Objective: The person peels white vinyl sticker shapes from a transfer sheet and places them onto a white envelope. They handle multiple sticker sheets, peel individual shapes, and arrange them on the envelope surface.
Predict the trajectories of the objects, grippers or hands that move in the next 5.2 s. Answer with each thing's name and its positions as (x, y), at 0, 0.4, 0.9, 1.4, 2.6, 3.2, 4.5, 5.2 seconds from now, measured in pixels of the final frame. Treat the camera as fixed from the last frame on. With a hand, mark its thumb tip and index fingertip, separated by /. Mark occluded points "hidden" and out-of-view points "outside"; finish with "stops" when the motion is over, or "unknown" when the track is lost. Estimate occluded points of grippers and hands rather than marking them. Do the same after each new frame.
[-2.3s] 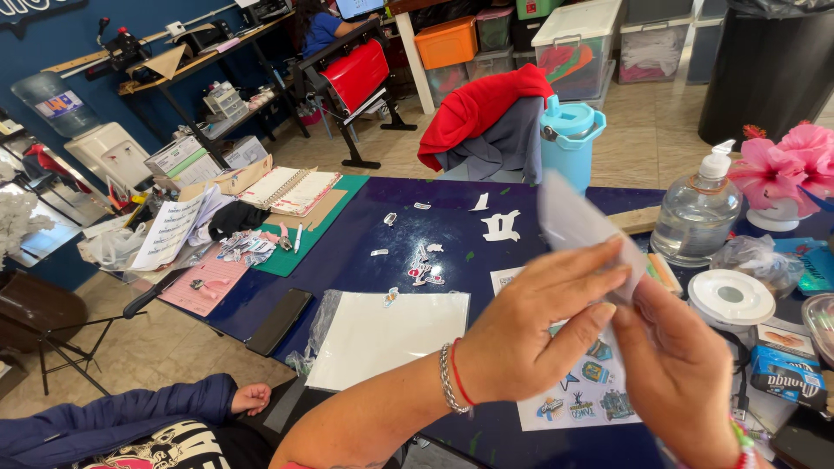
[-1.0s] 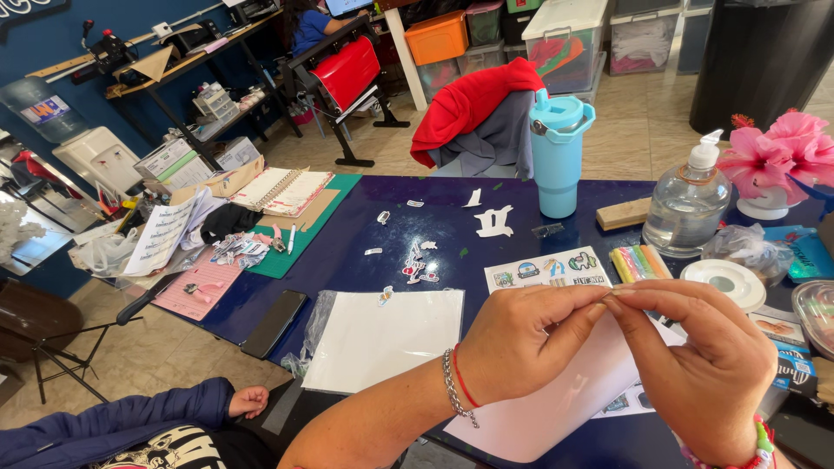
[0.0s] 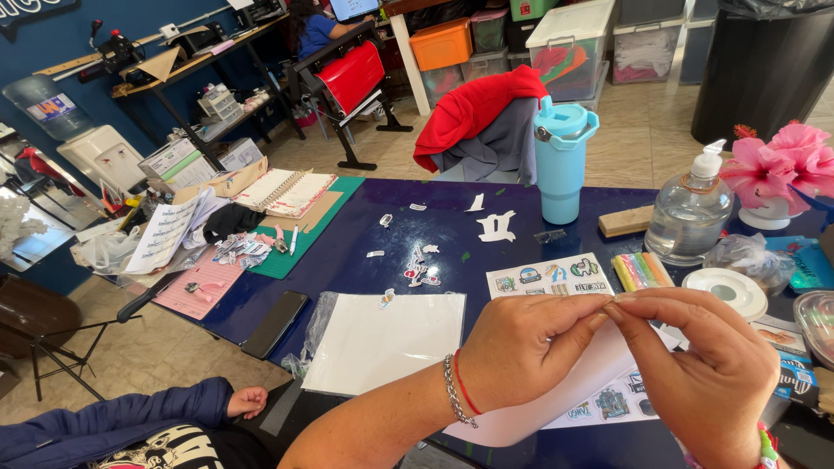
white backing sheet: (560, 380) (571, 373) (594, 351) (593, 353) (526, 315) (542, 337) (598, 355) (589, 353)
clear adhesive film: hidden hidden hidden hidden (566, 348) (595, 416) (629, 446) (621, 448)
left hand: (595, 323)/(612, 301) (591, 323)/(607, 301) (590, 331)/(599, 300) (580, 340)/(594, 303) (498, 249)/(510, 259) (495, 273)/(500, 278) (573, 377)/(575, 373) (573, 390)/(577, 379)
right hand: (619, 307)/(634, 298) (618, 306)/(631, 297) (617, 312)/(631, 302) (613, 317)/(627, 305) (600, 370)/(605, 355) outside outside outside

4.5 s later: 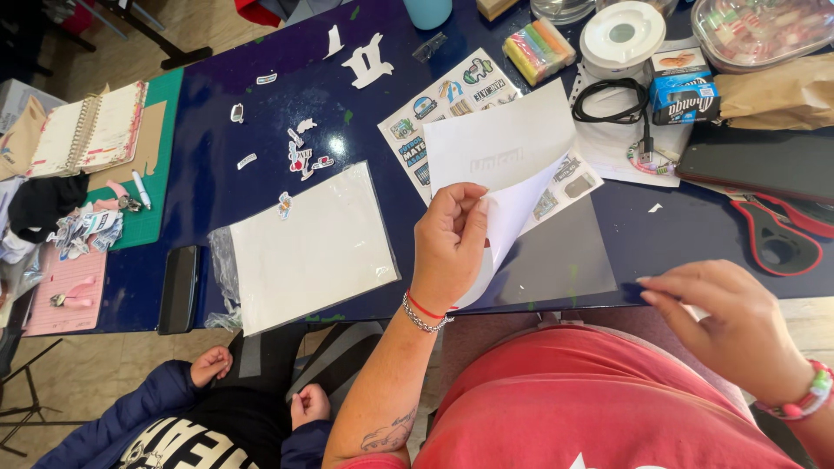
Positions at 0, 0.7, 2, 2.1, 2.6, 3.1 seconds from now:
white backing sheet: (502, 169) (492, 172) (433, 178) (433, 180) (458, 165) (477, 189)
clear adhesive film: (554, 248) (548, 250) (499, 220) (498, 218) (524, 222) (564, 228)
left hand: (484, 205)/(485, 199) (488, 218)/(489, 205) (402, 177)/(402, 157) (399, 178)/(399, 159) (505, 224)/(497, 204) (563, 250)/(555, 225)
right hand: (656, 302)/(653, 282) (629, 323)/(622, 296) (556, 214)/(539, 213) (560, 207)/(534, 223) (595, 241)/(571, 246) (611, 254)/(592, 259)

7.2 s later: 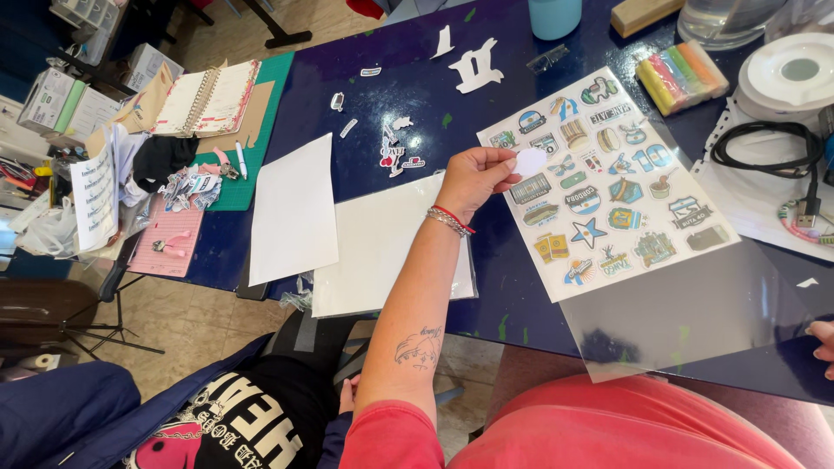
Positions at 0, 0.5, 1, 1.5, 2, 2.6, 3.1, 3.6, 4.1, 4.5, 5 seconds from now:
clear adhesive film: (645, 248) (650, 247) (647, 246) (645, 245) (625, 249) stops
small white sticker piece: (530, 162) (490, 147) (494, 149) (494, 145) (496, 147) (511, 142) (524, 164) (523, 172) (524, 176) (523, 181) (518, 185)
left hand: (512, 161)/(513, 154) (491, 163)/(486, 153) (501, 175)/(489, 158) (500, 178)/(494, 158) (501, 177)/(494, 159) (500, 180)/(497, 161) (501, 179)/(498, 164) stops

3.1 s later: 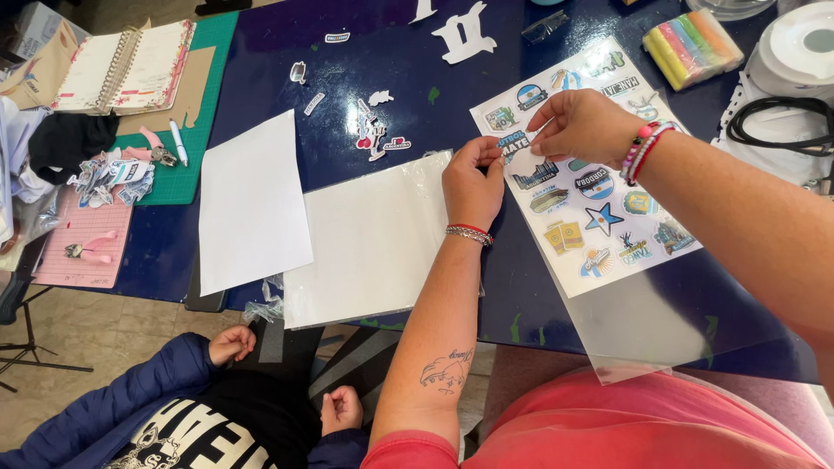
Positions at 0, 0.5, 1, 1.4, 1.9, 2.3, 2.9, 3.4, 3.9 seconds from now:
small white sticker piece: (526, 143) (524, 152) (525, 157) (524, 163) (522, 168) (521, 164) (535, 171) (537, 158) (567, 131)
small red and white sticker: (369, 138) (369, 138) (369, 138) (369, 138) (369, 138) (369, 138) (386, 142) (397, 120) (548, 119)
left hand: (501, 160)/(498, 143) (503, 158)/(502, 144) (505, 158)/(504, 145) (506, 159)/(506, 145) (504, 158)/(504, 144) (501, 156)/(501, 142) (386, 142)/(379, 124) (394, 118)/(394, 117) (548, 114)/(537, 95)
right hand: (535, 151)/(533, 133) (536, 154)/(540, 135) (539, 154)/(541, 132) (541, 157)/(542, 135) (561, 186)/(520, 172) (565, 166)/(532, 161) (579, 166)/(536, 155) (548, 171)/(529, 154) (584, 125)/(580, 113)

